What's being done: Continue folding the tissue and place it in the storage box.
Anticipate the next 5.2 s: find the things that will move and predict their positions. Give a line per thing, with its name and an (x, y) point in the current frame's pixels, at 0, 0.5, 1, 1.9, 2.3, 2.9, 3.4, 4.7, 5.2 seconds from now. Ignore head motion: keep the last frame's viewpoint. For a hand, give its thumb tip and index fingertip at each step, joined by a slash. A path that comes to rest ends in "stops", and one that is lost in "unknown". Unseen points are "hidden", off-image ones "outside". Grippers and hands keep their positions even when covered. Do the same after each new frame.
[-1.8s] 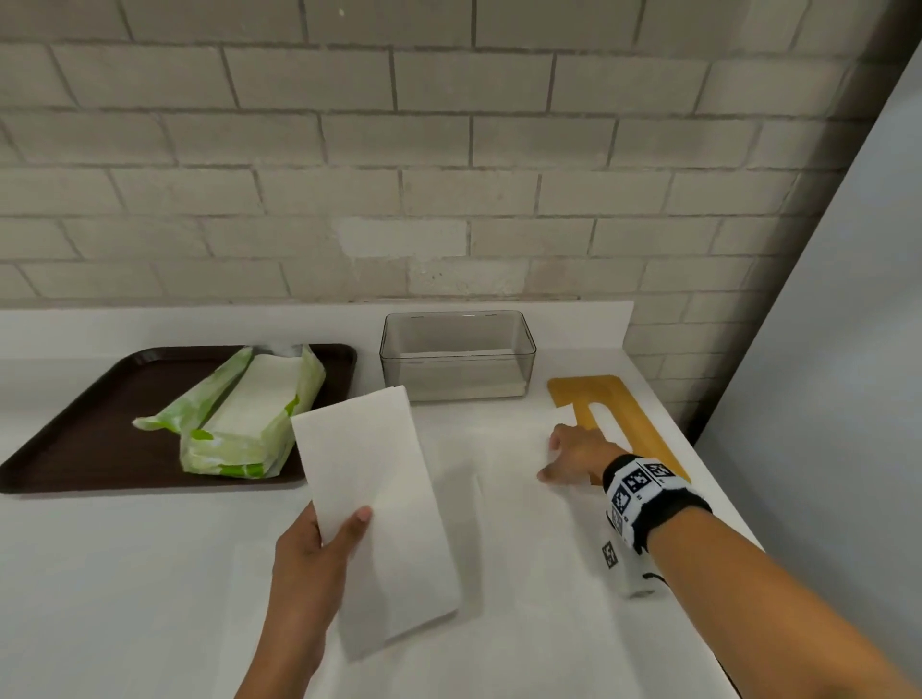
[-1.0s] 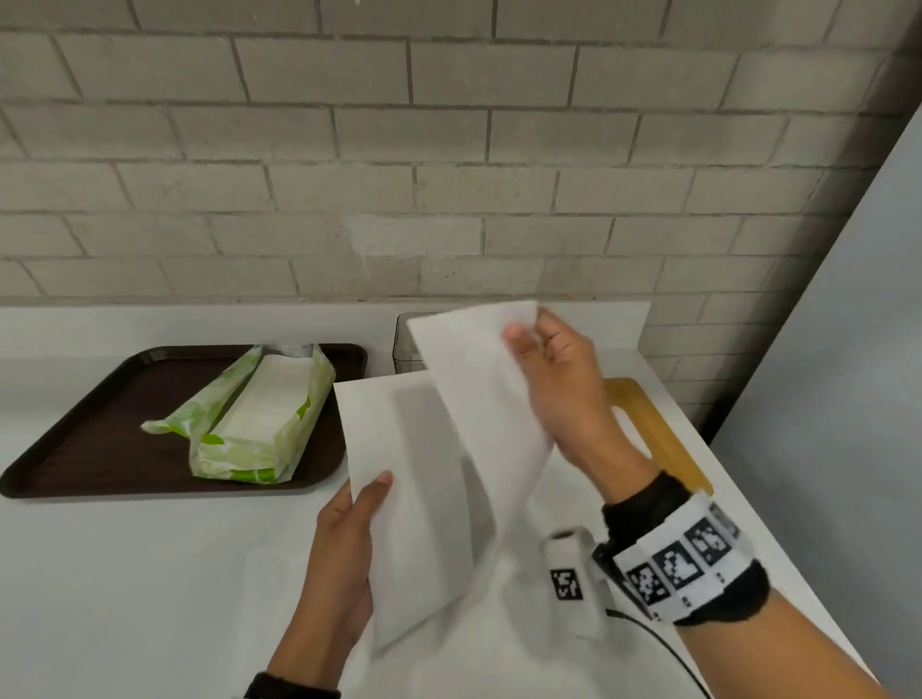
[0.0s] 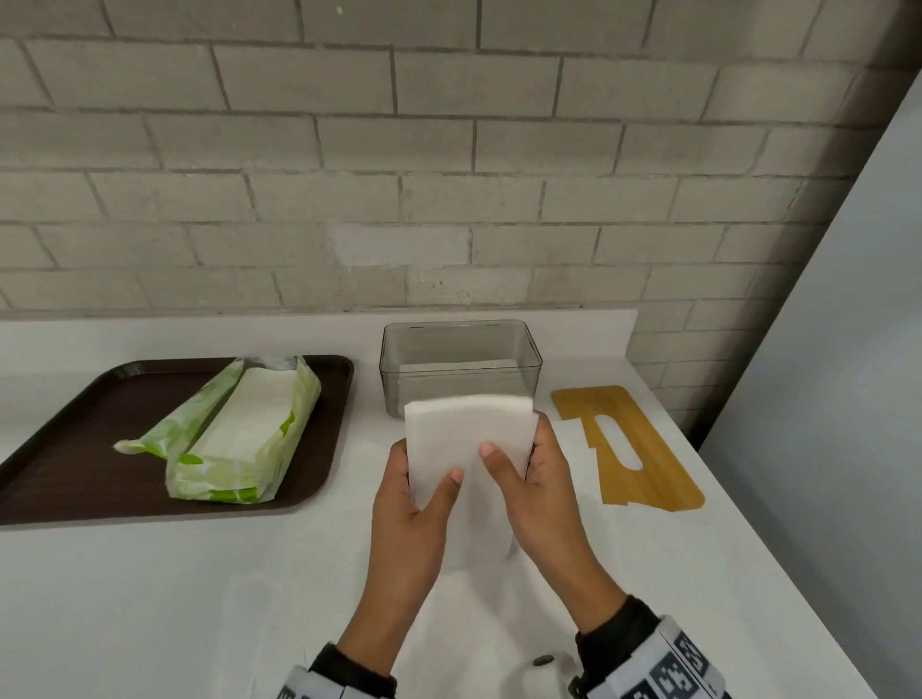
stack of folded white tissues: (470, 468) (470, 473) (473, 491) (480, 513) (485, 538) (361, 551) (335, 600) (473, 492) (472, 479)
folded white tissue: hidden hidden hidden hidden hidden (505, 557) (476, 544) hidden hidden
left hand: (459, 460)/(442, 433) (469, 467)/(443, 435) (402, 481)/(390, 451) (390, 523)/(404, 496) (404, 569)/(413, 541) (360, 546)/(354, 528) (334, 585)/(321, 545) (450, 481)/(428, 434) (457, 478)/(431, 440)
right hand: (483, 437)/(502, 406) (473, 469)/(495, 420) (538, 512)/(540, 499) (547, 516)/(542, 485) (554, 484)/(556, 471) (510, 485)/(503, 480) (482, 455)/(490, 464) (493, 443)/(513, 414) (484, 460)/(508, 423)

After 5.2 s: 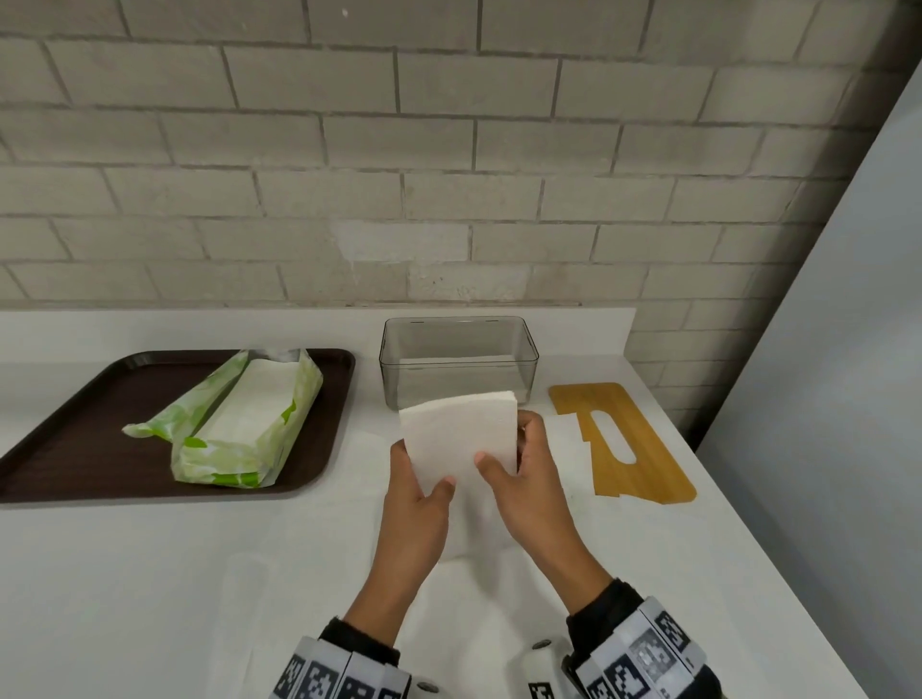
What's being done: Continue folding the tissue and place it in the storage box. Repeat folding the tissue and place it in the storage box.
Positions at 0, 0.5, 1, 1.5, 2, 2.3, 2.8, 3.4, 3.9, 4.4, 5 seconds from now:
stack of folded white tissues: (462, 461) (473, 412) (479, 427) (474, 449) (553, 420) (643, 440) (600, 316) (439, 345) (459, 374) stops
stack of folded white tissues: hidden hidden hidden hidden hidden hidden (476, 447) (293, 488) (321, 511) (365, 549) (379, 550)
folded white tissue: hidden hidden hidden hidden hidden hidden hidden hidden hidden (536, 551) (518, 545)
left hand: (450, 462)/(425, 424) (448, 408)/(432, 366) (460, 433)/(447, 391) (449, 488)/(443, 438) (455, 560)/(469, 541) (429, 619)/(467, 600) (468, 401)/(459, 405) (318, 469)/(286, 483) (299, 502)/(298, 497) (333, 517)/(340, 508) (353, 511)/(365, 493)
right hand: (476, 445)/(499, 409) (488, 422)/(490, 385) (500, 426)/(504, 401) (493, 458)/(501, 430) (575, 409)/(575, 382) (660, 435)/(658, 403) (628, 310)/(617, 295) (468, 331)/(448, 331) (465, 340)/(452, 314) (528, 498)/(539, 488) (510, 471)/(511, 467)

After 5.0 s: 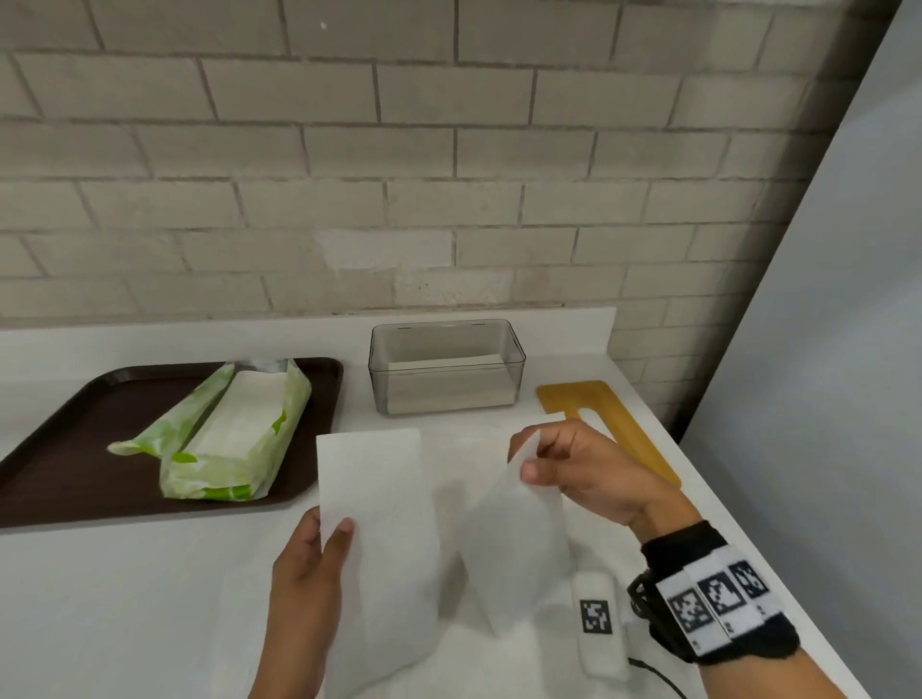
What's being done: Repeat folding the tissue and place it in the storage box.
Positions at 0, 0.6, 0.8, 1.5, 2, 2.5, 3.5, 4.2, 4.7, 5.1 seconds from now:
stack of folded white tissues: (379, 555) (396, 562) (325, 571) (268, 602) (379, 528) (398, 539) (396, 553) (403, 553) (385, 573) (367, 575)
folded white tissue: hidden hidden hidden (407, 594) (419, 532) hidden hidden hidden hidden hidden
folded white tissue: hidden hidden hidden hidden hidden hidden (514, 529) (466, 443) hidden hidden
left hand: (351, 518)/(362, 499) (376, 533)/(389, 516) (297, 552)/(317, 532) (246, 563)/(269, 547) (342, 473)/(371, 470) (377, 516)/(391, 491) (375, 525)/(389, 503) (362, 503)/(389, 500) (362, 538)/(376, 520) (344, 542)/(359, 523)
right hand: (505, 469)/(506, 466) (446, 419)/(452, 409) (487, 430)/(482, 420) (400, 491)/(404, 480) (359, 402)/(348, 410) (566, 423)/(556, 426) (516, 464)/(549, 441) (486, 379)/(469, 391) (534, 475)/(517, 475) (529, 522)/(525, 507)

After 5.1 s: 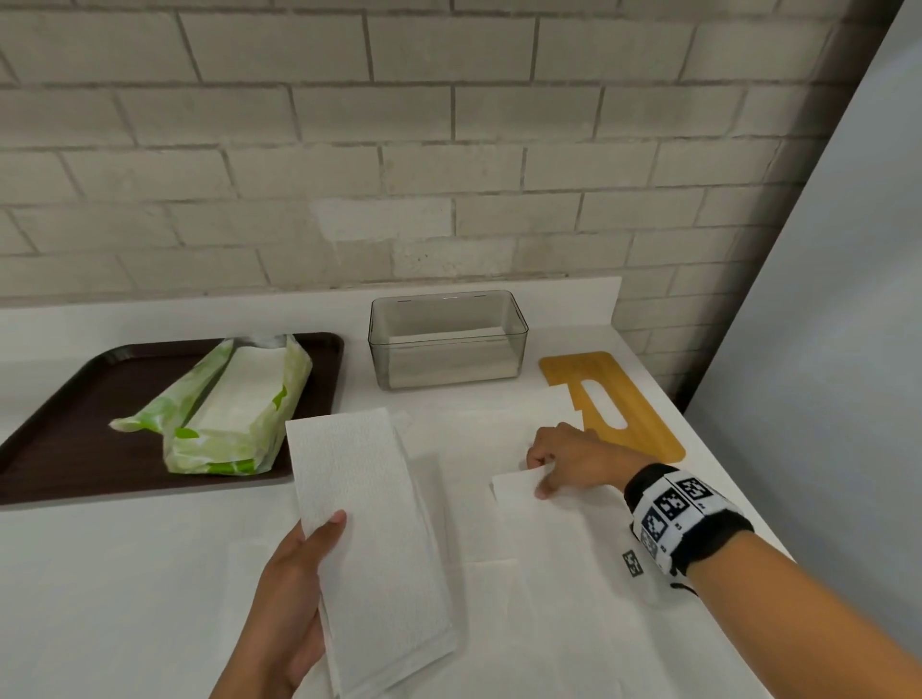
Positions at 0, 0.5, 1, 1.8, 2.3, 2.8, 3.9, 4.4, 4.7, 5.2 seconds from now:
stack of folded white tissues: (370, 545) (388, 510) (445, 431) (454, 459) (473, 494) (473, 488) (440, 432) (351, 493) (340, 515) (398, 487)
folded white tissue: (550, 555) (466, 510) hidden hidden hidden hidden hidden hidden hidden hidden
folded white tissue: hidden hidden hidden hidden hidden hidden hidden (505, 480) (488, 453) (582, 345)
left hand: (346, 514)/(362, 495) (388, 461)/(408, 451) (424, 421)/(417, 400) (379, 448)/(364, 422) (397, 512)/(400, 479) (398, 492)/(399, 471) (431, 428)/(421, 402) (344, 478)/(337, 468) (331, 496)/(330, 482) (369, 456)/(384, 441)
right hand: (532, 492)/(527, 477) (446, 389)/(457, 396) (456, 417)/(455, 387) (530, 470)/(535, 463) (541, 501)/(533, 461) (546, 483)/(540, 465) (477, 447)/(474, 415) (515, 435)/(522, 436) (508, 397)/(509, 412) (597, 264)/(572, 277)

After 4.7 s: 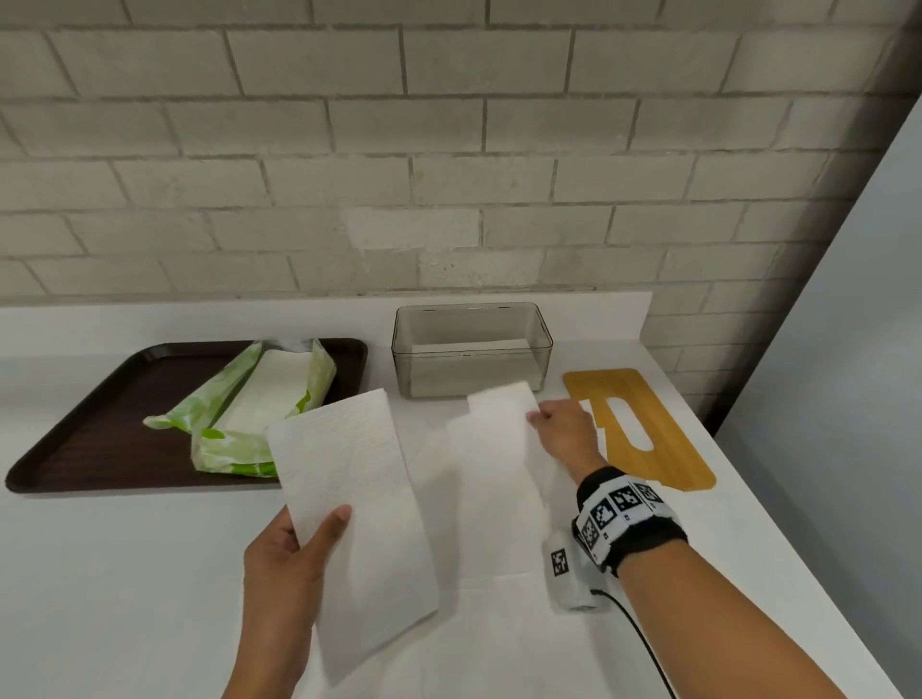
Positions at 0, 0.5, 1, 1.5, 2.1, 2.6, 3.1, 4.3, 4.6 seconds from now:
stack of folded white tissues: (356, 526) (414, 501) (462, 508) (359, 528) (400, 512) (482, 517) (484, 466) (494, 505) (494, 516)
folded white tissue: (507, 468) (610, 369) hidden hidden hidden hidden hidden hidden hidden
folded white tissue: hidden hidden hidden (501, 498) (509, 412) hidden hidden hidden hidden
left hand: (348, 506)/(347, 492) (386, 468)/(403, 453) (446, 487)/(451, 461) (343, 513)/(355, 485) (387, 490)/(397, 462) (469, 484)/(466, 457) (477, 459)/(457, 428) (406, 520)/(416, 480) (411, 527)/(413, 505)
right hand: (530, 412)/(530, 428) (628, 283)/(601, 297) (512, 399)/(500, 409) (511, 441)/(527, 455) (533, 333)/(507, 346) (493, 444)/(493, 418) (495, 445)/(520, 410) (575, 511)/(573, 470) (570, 503)/(566, 482)

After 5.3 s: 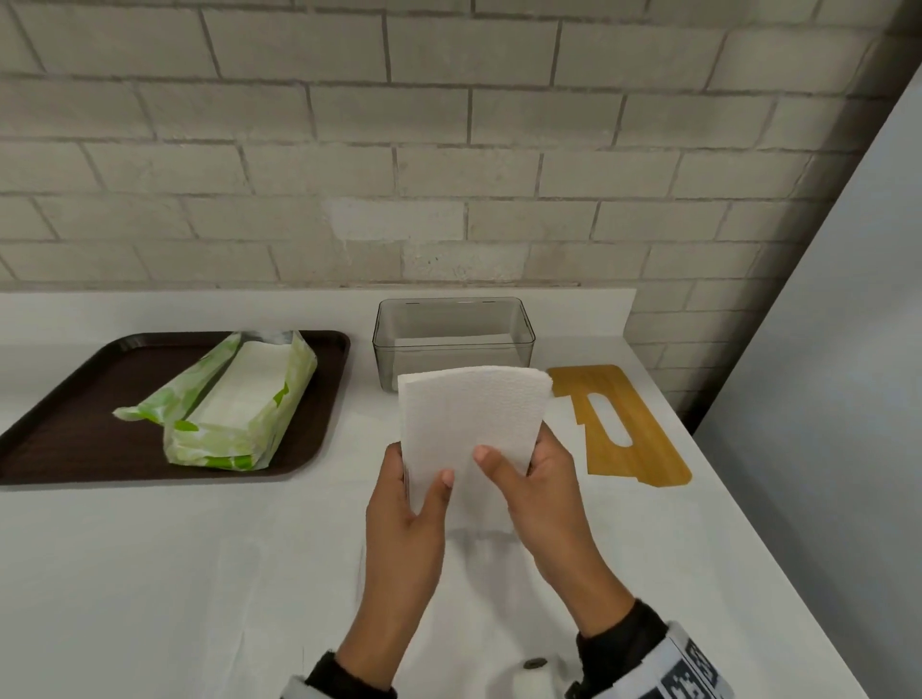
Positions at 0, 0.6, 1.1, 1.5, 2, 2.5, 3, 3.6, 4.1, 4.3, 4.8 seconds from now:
stack of folded white tissues: (470, 447) (426, 453) (318, 525) (337, 511) (400, 475) (458, 491) (475, 447) (476, 488) (471, 498) (472, 500) (481, 447)
folded white tissue: hidden hidden (454, 502) (458, 434) (495, 381) hidden hidden hidden hidden hidden hidden
left hand: (450, 465)/(438, 434) (409, 458)/(399, 427) (300, 513)/(291, 485) (316, 489)/(314, 460) (381, 449)/(385, 418) (440, 447)/(440, 418) (467, 424)/(451, 397) (399, 504)/(415, 484) (397, 506)/(403, 470) (395, 497)/(399, 472) (471, 450)/(465, 420)
right hand: (478, 440)/(493, 401) (503, 457)/(495, 408) (441, 444)/(462, 449) (487, 352)/(481, 374) (537, 297)/(522, 332) (467, 412)/(475, 390) (473, 448)/(497, 406) (540, 492)/(542, 461) (541, 522)/(547, 470) (543, 501)/(541, 475) (501, 419)/(509, 385)

